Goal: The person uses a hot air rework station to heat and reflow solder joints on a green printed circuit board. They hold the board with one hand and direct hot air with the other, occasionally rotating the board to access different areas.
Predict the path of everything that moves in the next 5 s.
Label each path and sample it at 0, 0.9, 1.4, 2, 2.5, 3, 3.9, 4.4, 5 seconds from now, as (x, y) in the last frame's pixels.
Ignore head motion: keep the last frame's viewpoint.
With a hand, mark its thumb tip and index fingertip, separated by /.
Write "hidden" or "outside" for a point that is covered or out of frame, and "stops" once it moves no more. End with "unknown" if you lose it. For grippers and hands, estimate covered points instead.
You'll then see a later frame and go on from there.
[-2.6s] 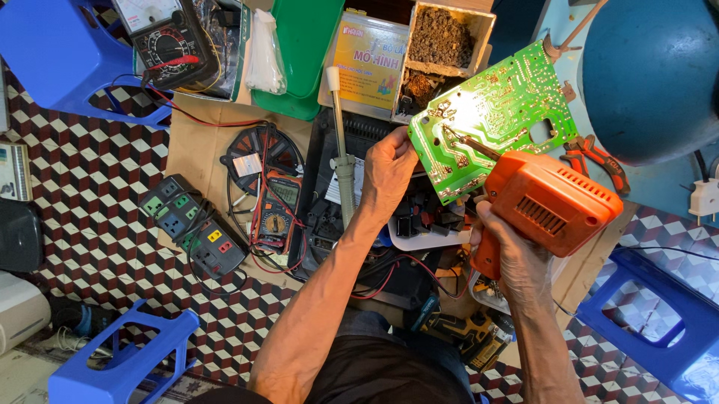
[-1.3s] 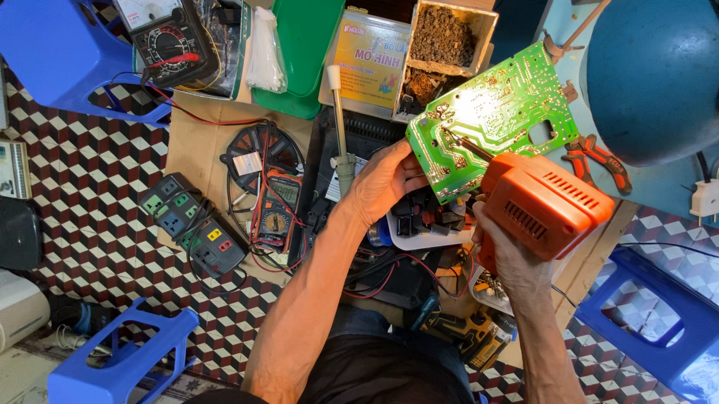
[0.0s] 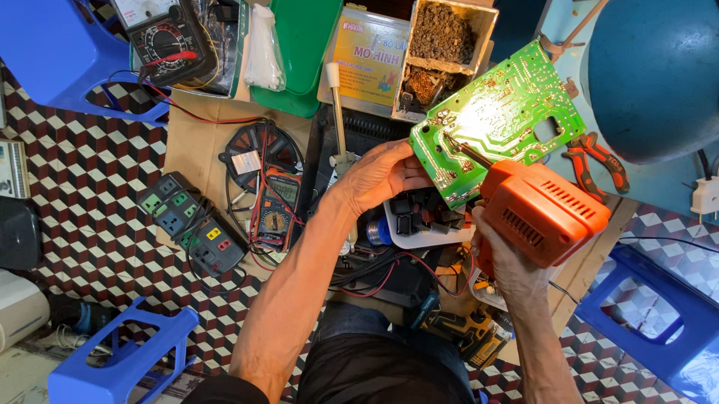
orange soldering gun: (535, 213) (542, 213) (541, 214) (541, 208) (541, 209) (549, 213) (543, 208) (541, 204) (536, 186)
left hand: (411, 143)/(431, 143) (412, 146)/(429, 147) (413, 147)/(430, 150) (411, 144)/(427, 153) (417, 142)/(431, 155) (418, 138)/(432, 144) (414, 138)/(426, 146) (413, 141)/(424, 144) (405, 152)/(419, 133)
right hand: (476, 218)/(481, 211) (486, 218)/(489, 209) (483, 217)/(488, 207) (486, 217)/(483, 206) (485, 217)/(485, 206) (488, 219)/(489, 207) (483, 211)/(489, 197) (482, 209)/(489, 195) (480, 196)/(480, 191)

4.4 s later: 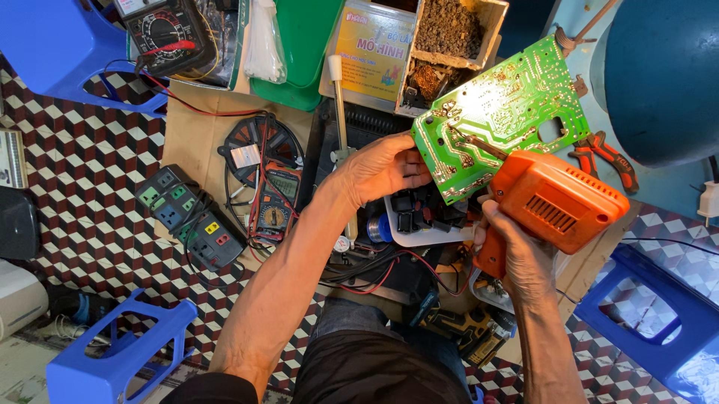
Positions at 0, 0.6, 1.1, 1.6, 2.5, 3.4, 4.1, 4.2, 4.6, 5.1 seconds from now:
orange soldering gun: (548, 204) (543, 187) (547, 181) stops
left hand: (419, 136)/(430, 140) (411, 147)/(425, 129) (427, 151)/(417, 113) (433, 149)/(430, 124) (432, 144)/(427, 120) (430, 143)/(423, 123) (430, 145)/(424, 125) (430, 142)/(425, 121) (430, 144)/(424, 126) (431, 146)/(426, 129)
right hand: (488, 208)/(495, 194) (486, 195)/(486, 189) (487, 191)/(486, 186) stops

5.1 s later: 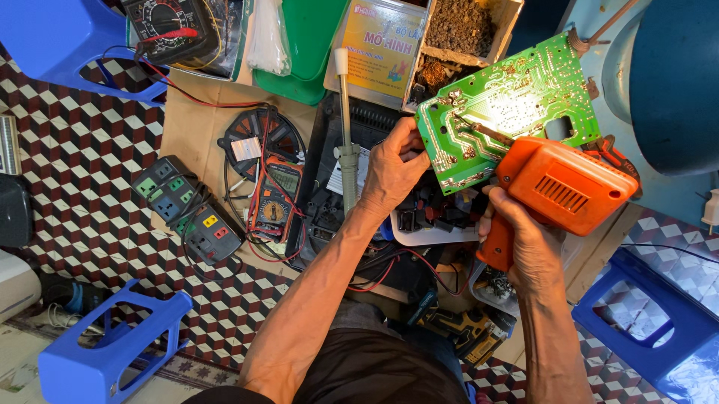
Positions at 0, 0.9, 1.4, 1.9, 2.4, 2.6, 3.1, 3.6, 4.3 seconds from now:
orange soldering gun: (556, 187) (556, 188) (556, 187) (557, 188) (565, 194) (569, 194) (564, 194) (566, 194) (589, 312)
left hand: (438, 147)/(433, 130) (437, 148)/(433, 133) (439, 142)/(432, 128) (438, 148)/(431, 135) (438, 143)/(428, 127) (438, 151)/(429, 137) (441, 149)/(431, 136) (437, 139)/(429, 135) (412, 137)/(434, 126)
right hand: (495, 194)/(493, 189) (494, 194)/(491, 191) (495, 193)/(489, 191) (496, 194)/(488, 191) (506, 196)/(500, 186) (510, 196)/(501, 186) (506, 196)/(505, 180) (507, 195)/(499, 182) (556, 300)/(585, 293)

